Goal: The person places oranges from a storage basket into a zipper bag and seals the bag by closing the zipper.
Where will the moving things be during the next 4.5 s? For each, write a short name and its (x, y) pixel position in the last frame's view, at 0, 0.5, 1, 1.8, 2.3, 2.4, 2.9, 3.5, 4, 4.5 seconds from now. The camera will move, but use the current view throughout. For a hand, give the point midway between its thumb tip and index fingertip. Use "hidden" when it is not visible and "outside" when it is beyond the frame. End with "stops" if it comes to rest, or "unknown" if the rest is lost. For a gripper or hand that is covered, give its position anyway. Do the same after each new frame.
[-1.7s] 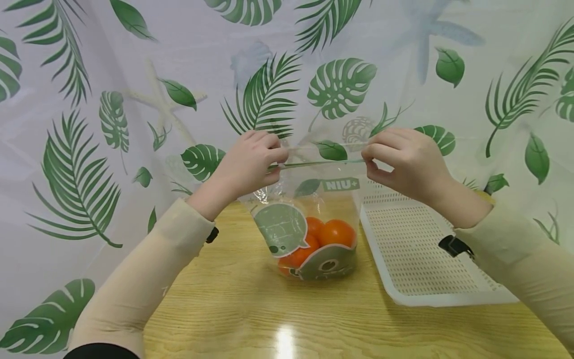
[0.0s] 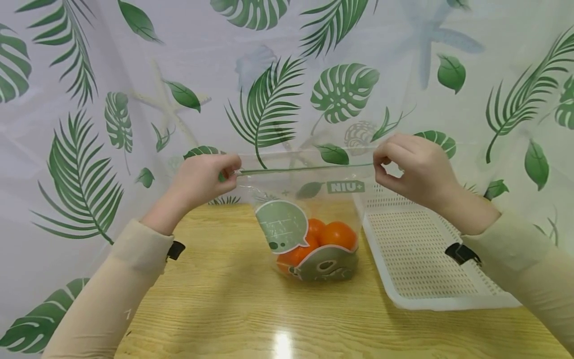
left hand: (248, 175) (249, 174) (264, 188) (291, 231) (294, 236) (295, 237) (294, 247) (294, 246) (289, 247) (288, 249)
right hand: (380, 163) (365, 167) (364, 179) (366, 185) (359, 205) (359, 210) (355, 218) stops

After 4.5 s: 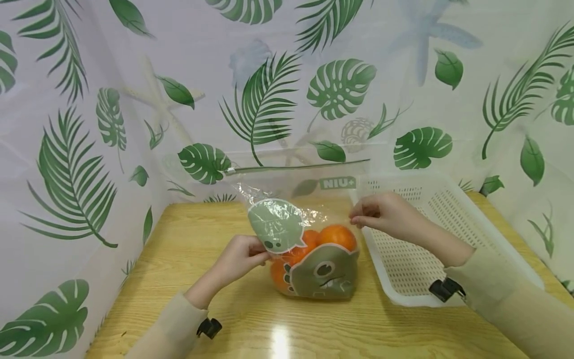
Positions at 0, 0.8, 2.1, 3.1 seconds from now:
clear printed zipper bag of oranges: (308, 225) (308, 245) (309, 239) (306, 238)
left hand: (285, 248) (283, 254) (284, 239) (281, 234)

